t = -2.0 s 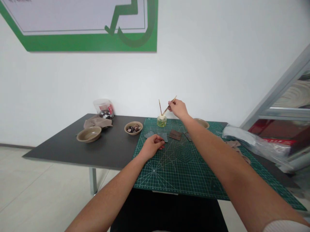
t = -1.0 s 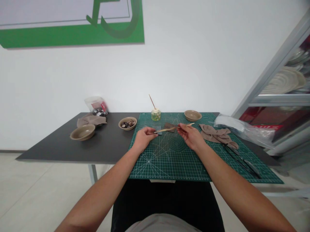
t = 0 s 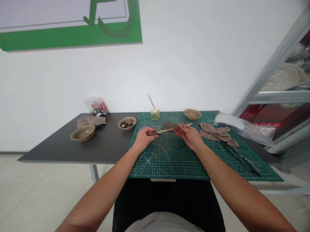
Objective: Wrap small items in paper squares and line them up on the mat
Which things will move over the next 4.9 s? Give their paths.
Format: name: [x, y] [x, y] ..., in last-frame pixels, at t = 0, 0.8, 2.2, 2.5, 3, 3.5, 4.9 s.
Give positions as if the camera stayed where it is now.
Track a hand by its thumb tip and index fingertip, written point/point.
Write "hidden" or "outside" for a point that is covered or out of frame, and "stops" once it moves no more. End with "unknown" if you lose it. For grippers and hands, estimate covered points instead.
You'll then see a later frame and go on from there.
thin wooden reed stick: [173, 128] [174, 130] [166, 102] [166, 103] [162, 100] [157, 98] [158, 95]
right hand: [178, 124]/[178, 126] [177, 126]/[179, 127] [166, 101]/[166, 102] [166, 101]/[166, 102] [162, 99]/[161, 100] [156, 97]/[156, 97] [154, 104]/[155, 105]

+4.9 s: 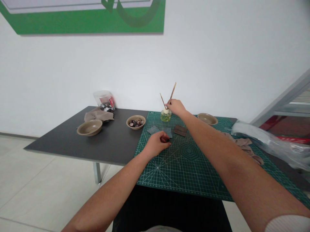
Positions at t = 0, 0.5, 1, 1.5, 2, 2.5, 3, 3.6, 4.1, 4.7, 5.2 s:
thin wooden reed stick: [172, 94] [170, 103] stops
empty-looking tan bowl: [207, 119] [207, 119] [207, 119] [207, 119] [207, 119] [208, 118] [203, 120] [199, 121] stops
tan bowl of dark beads: [136, 122] [136, 122] [136, 122] [136, 122] [136, 122] [136, 122] [136, 122] [138, 121] [141, 119] [150, 118] [151, 119]
small dark reddish bead: [165, 139] [164, 138] [167, 139] [202, 124] hidden hidden hidden hidden hidden hidden hidden
left hand: [170, 144]/[169, 140] [170, 144]/[169, 140] [167, 143]/[166, 137] [170, 141]/[168, 137] [169, 140]/[169, 138] [169, 140]/[168, 139] [167, 141]/[168, 139] [144, 126]/[136, 118] [146, 123]/[141, 116] [152, 125]/[149, 115] [160, 136]/[161, 129]
right hand: [166, 104]/[167, 105] [166, 109]/[168, 106] [167, 140]/[170, 137] [198, 128]/[198, 126] [218, 130]/[221, 130] [206, 120]/[207, 119] unknown

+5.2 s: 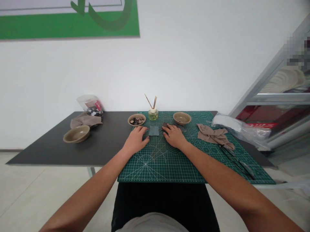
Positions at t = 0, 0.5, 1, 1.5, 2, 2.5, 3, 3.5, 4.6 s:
gray paper square: [182, 129] hidden hidden hidden hidden [178, 129] [182, 134] [182, 134] [167, 133]
small dark reddish bead: hidden hidden hidden hidden [147, 121] [166, 135] [166, 138] [165, 137] [163, 134]
left hand: [147, 136]/[148, 128] [148, 134]/[151, 127] [139, 121]/[141, 118] [139, 119]/[140, 117] [149, 123]/[150, 121] [167, 138]/[169, 135] [168, 141]/[170, 139] [168, 140]/[169, 137] [166, 138]/[166, 135]
right hand: [164, 133]/[163, 127] [166, 132]/[165, 127] [169, 131]/[170, 126] [170, 130]/[172, 126] [177, 128]/[176, 127] [181, 129]/[179, 125] [183, 125]/[184, 117] [181, 121]/[182, 114] [168, 137]/[166, 132]

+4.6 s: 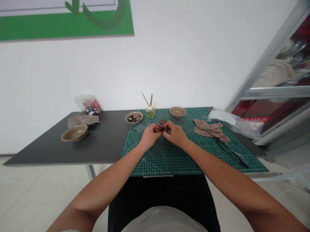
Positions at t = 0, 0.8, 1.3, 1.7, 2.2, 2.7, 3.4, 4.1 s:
left hand: [163, 133]/[163, 130] [160, 134]/[158, 135] [161, 131]/[160, 131] [160, 131]/[160, 131] [160, 130]/[159, 130] [161, 130]/[159, 129] [161, 129]/[158, 129] [162, 131]/[160, 126]
right hand: [165, 132]/[163, 128] [163, 134]/[157, 128] [165, 133]/[158, 127] [164, 133]/[157, 127] [165, 133]/[158, 127] [165, 133]/[159, 125] [165, 132]/[161, 125] [167, 131]/[162, 123]

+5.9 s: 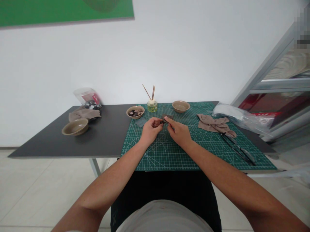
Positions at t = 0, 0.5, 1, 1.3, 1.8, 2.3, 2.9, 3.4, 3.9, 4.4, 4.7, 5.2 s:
gray paper square: [165, 121] [167, 123] [170, 123] stops
right hand: [169, 125]/[164, 118] [168, 125]/[163, 122] [167, 124]/[165, 122] stops

